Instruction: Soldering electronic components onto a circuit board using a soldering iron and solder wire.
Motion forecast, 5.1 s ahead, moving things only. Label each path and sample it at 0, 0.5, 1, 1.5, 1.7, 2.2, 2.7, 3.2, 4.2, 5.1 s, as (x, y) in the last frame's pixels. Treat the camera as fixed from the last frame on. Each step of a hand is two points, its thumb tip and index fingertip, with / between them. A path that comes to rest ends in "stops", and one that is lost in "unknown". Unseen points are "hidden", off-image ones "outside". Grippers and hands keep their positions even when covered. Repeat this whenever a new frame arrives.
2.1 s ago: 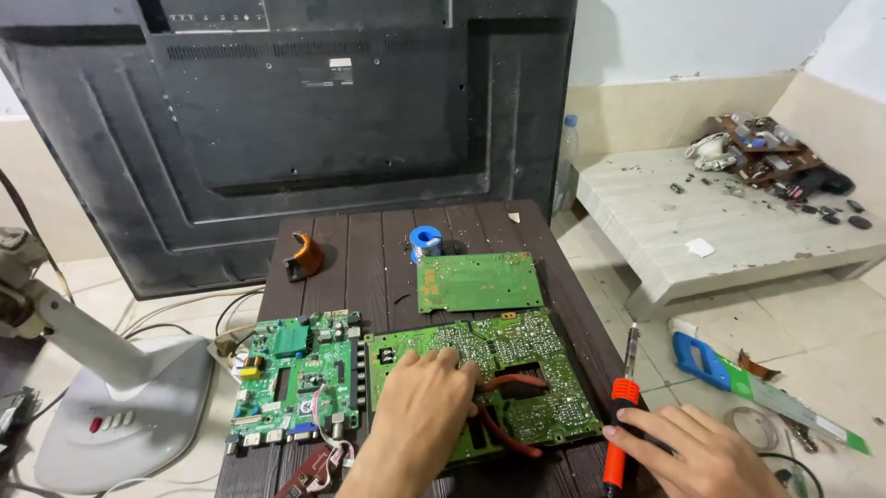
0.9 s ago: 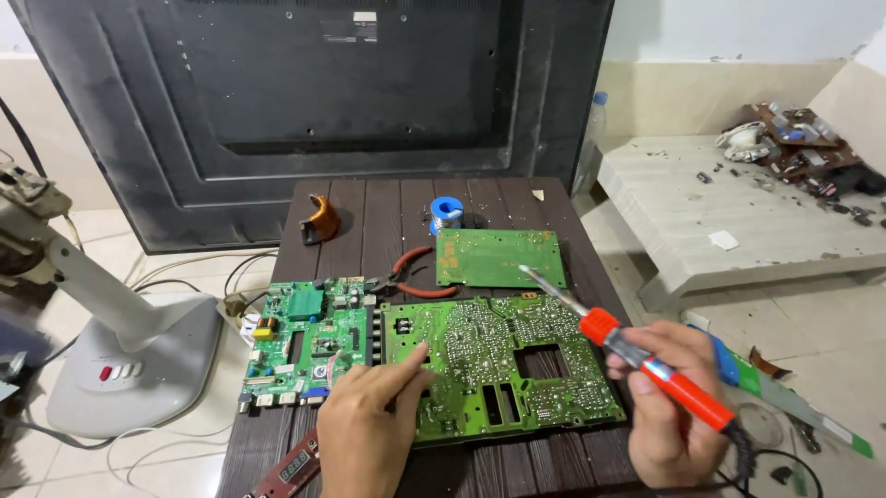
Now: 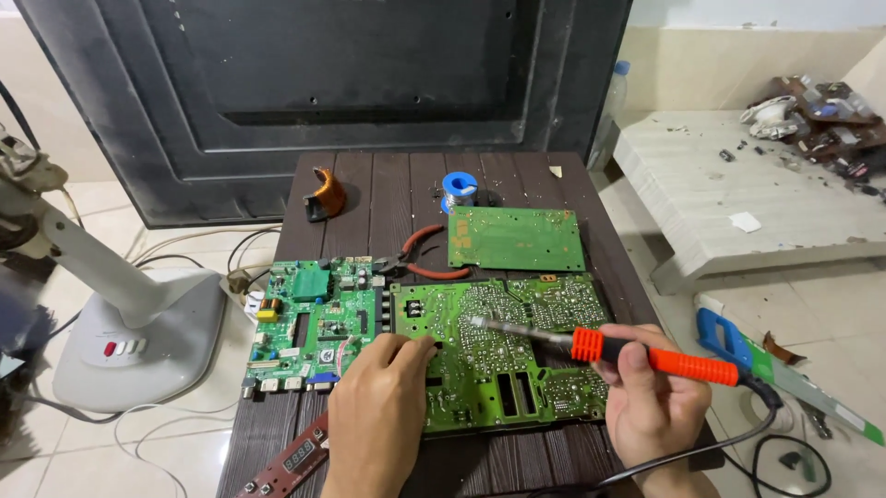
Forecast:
orange-handled soldering iron: (604, 347) (606, 359) (626, 317) (589, 308) (607, 313) (612, 294) (618, 295) (632, 293) (597, 294) (541, 313)
blue solder wire spool: (460, 191) (460, 191) (460, 191) (460, 191) (460, 191) (460, 191) (456, 193) (450, 217) (519, 347) (470, 359)
large green circuit board with cutouts: (504, 354) (504, 354) (504, 354) (504, 353) (511, 370) (520, 366) stops
left hand: (427, 354)/(425, 340) (431, 331)/(413, 341) (429, 342)/(419, 347) (439, 355)/(425, 359) (444, 355)/(434, 359) (402, 257)/(409, 268) (440, 210)/(471, 175) (431, 221)/(464, 177) (494, 335)/(492, 319) (427, 311)/(439, 308)
right hand: (628, 349)/(609, 337) (616, 344)/(621, 358) (668, 310)/(630, 303) (598, 315)/(596, 304) (620, 319)/(617, 307) (641, 293)/(618, 281) (651, 297)/(624, 277) (677, 310)/(655, 268) (527, 393)/(597, 324) (483, 400)/(536, 335)

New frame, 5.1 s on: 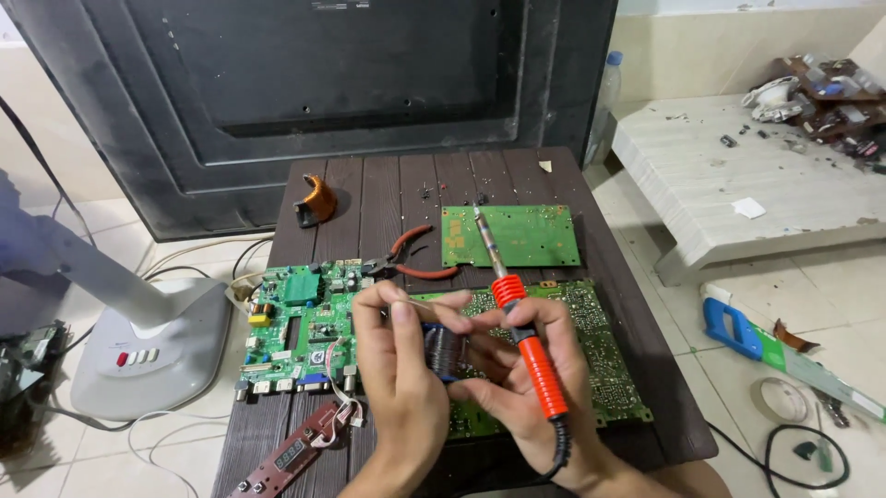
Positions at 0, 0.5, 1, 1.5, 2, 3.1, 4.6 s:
orange-handled soldering iron: (515, 304) (614, 263) (618, 296) (585, 283) (569, 287) stops
left hand: (398, 306)/(411, 303) (428, 319)/(421, 321) (434, 318)/(428, 329) stops
right hand: (460, 391)/(511, 326) (639, 283)/(618, 243) (643, 280)/(616, 285) (595, 247)/(581, 270) (582, 252)/(567, 275) stops

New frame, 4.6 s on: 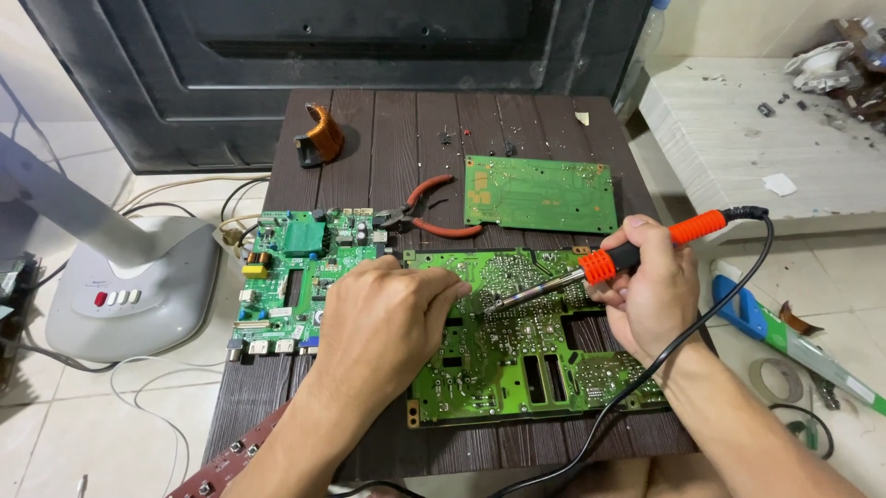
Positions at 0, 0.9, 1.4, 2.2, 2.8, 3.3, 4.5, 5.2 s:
left hand: (454, 284)/(450, 292) (453, 287)/(451, 297) (453, 286)/(448, 296) (452, 285)/(450, 296) (452, 288)/(449, 295) (451, 286)/(447, 295) (473, 282)/(468, 288) (469, 282)/(465, 286)

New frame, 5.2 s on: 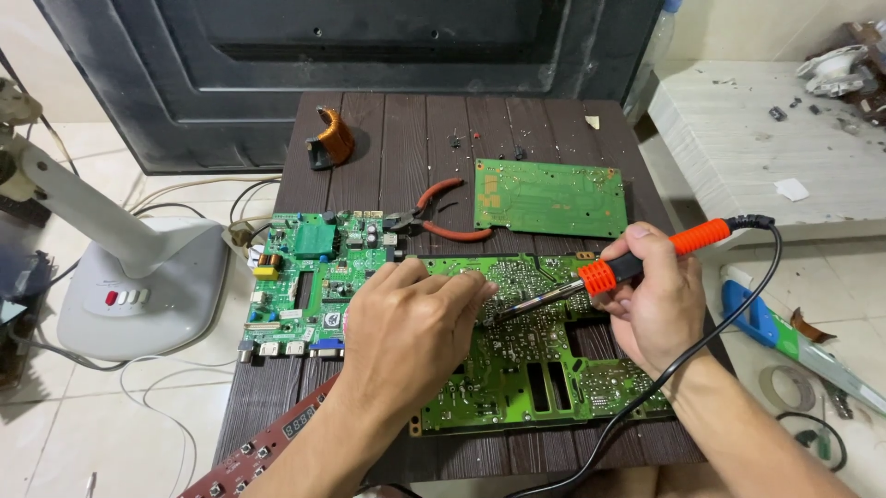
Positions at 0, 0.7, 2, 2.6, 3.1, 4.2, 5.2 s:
left hand: (481, 286)/(476, 290) (495, 290)/(472, 303) (466, 288)/(452, 294) (467, 289)/(450, 304) (466, 291)/(452, 301) (467, 296)/(446, 313) (466, 298)/(447, 311)

